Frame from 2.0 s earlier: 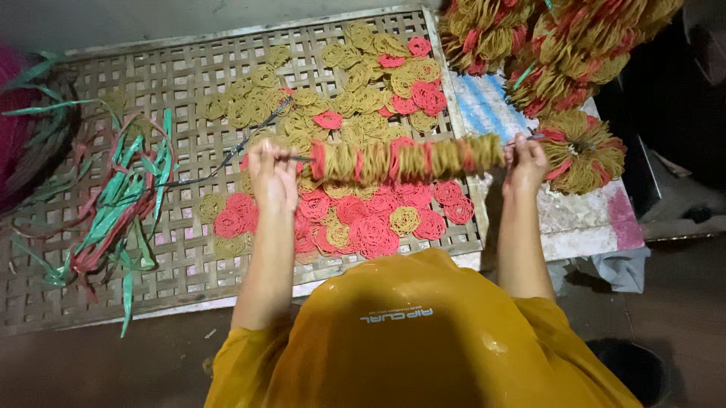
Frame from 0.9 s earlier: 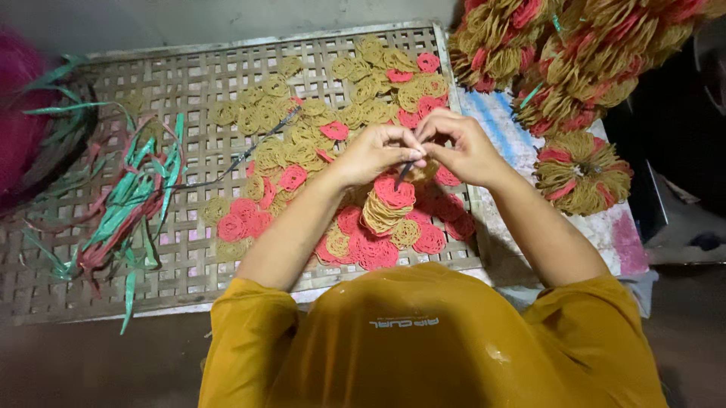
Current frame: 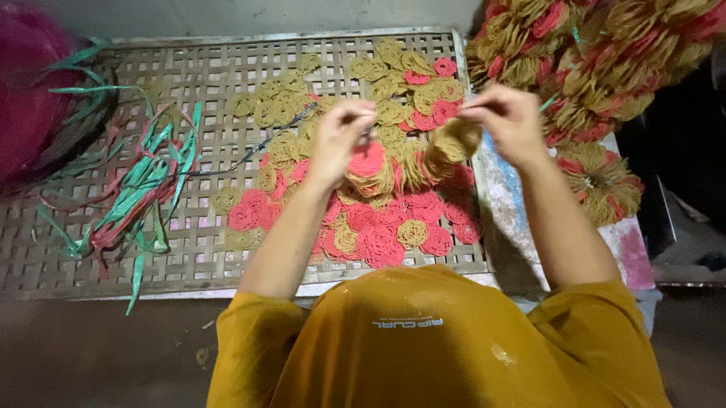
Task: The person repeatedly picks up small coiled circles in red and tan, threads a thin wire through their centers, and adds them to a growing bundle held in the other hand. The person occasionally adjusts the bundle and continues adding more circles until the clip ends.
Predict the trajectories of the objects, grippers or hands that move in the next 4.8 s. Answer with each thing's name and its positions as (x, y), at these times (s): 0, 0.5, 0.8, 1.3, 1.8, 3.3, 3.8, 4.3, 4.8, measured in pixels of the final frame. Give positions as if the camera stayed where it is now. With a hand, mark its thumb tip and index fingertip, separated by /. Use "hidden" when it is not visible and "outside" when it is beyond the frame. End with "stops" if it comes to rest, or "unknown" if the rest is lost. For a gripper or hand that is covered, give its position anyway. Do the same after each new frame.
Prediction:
string of red and tan coiled circles: (411, 168) (412, 177) (407, 171) (396, 170) (405, 173) (396, 184) (395, 185) (400, 193) (410, 191)
left hand: (370, 112)/(372, 115) (416, 136)/(414, 114) (371, 125)/(386, 117) (283, 148)/(291, 140) (409, 136)/(422, 142) (404, 151)/(410, 150) (375, 157)/(373, 150) (378, 174)/(380, 162) (385, 168)/(386, 160)
right hand: (467, 109)/(467, 110) (418, 134)/(416, 135) (442, 125)/(439, 123) (511, 137)/(514, 138) (418, 117)/(419, 115) (408, 174)/(406, 164) (422, 175)/(419, 177) (423, 191)/(421, 193) (453, 174)/(448, 176)

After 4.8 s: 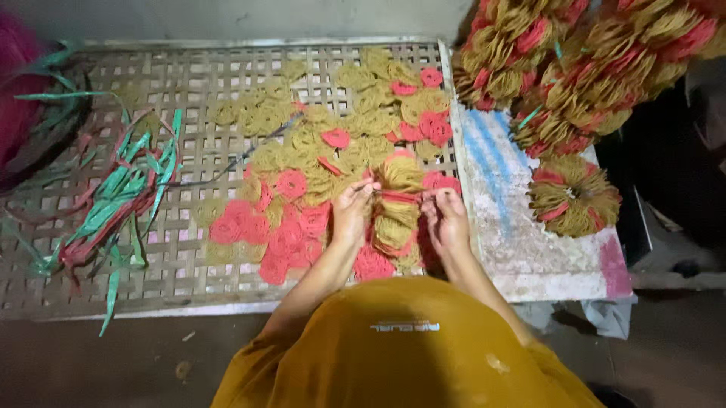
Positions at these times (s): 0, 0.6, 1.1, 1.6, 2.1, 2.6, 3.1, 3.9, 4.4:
string of red and tan coiled circles: (397, 204) (395, 204) (399, 211) (402, 216) (393, 214) (391, 205) (396, 203) (399, 208) (392, 186)
left hand: (372, 180)/(373, 172) (395, 174)/(407, 175) (407, 181)/(413, 181) (408, 182)/(415, 173) (397, 190)/(400, 187) (395, 171)/(400, 164) (378, 171)/(383, 169) (382, 170)/(411, 192) (335, 166)/(384, 172)
right hand: (440, 187)/(435, 189) (423, 177)/(423, 173) (422, 176)/(417, 165) (420, 182)/(426, 177) (410, 192)/(415, 182) (405, 182)/(407, 174) (412, 182)/(418, 179) (411, 188)/(415, 188) (425, 210)/(428, 179)

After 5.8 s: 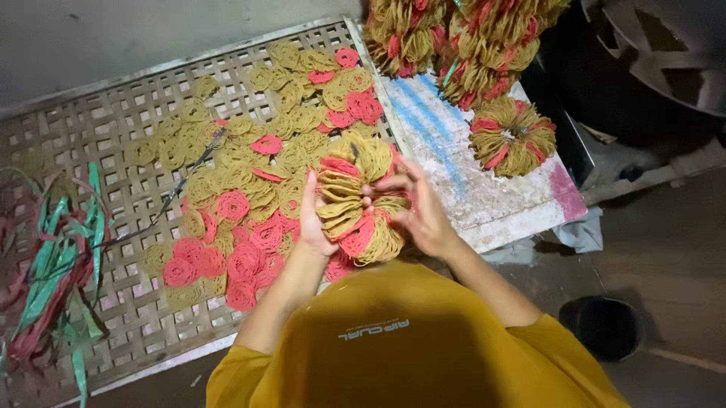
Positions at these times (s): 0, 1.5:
string of red and tan coiled circles: (362, 197) (511, 134)
left hand: (310, 172)/(356, 174) (246, 235)/(255, 221)
right hand: (397, 217)/(401, 163) (521, 125)/(548, 79)

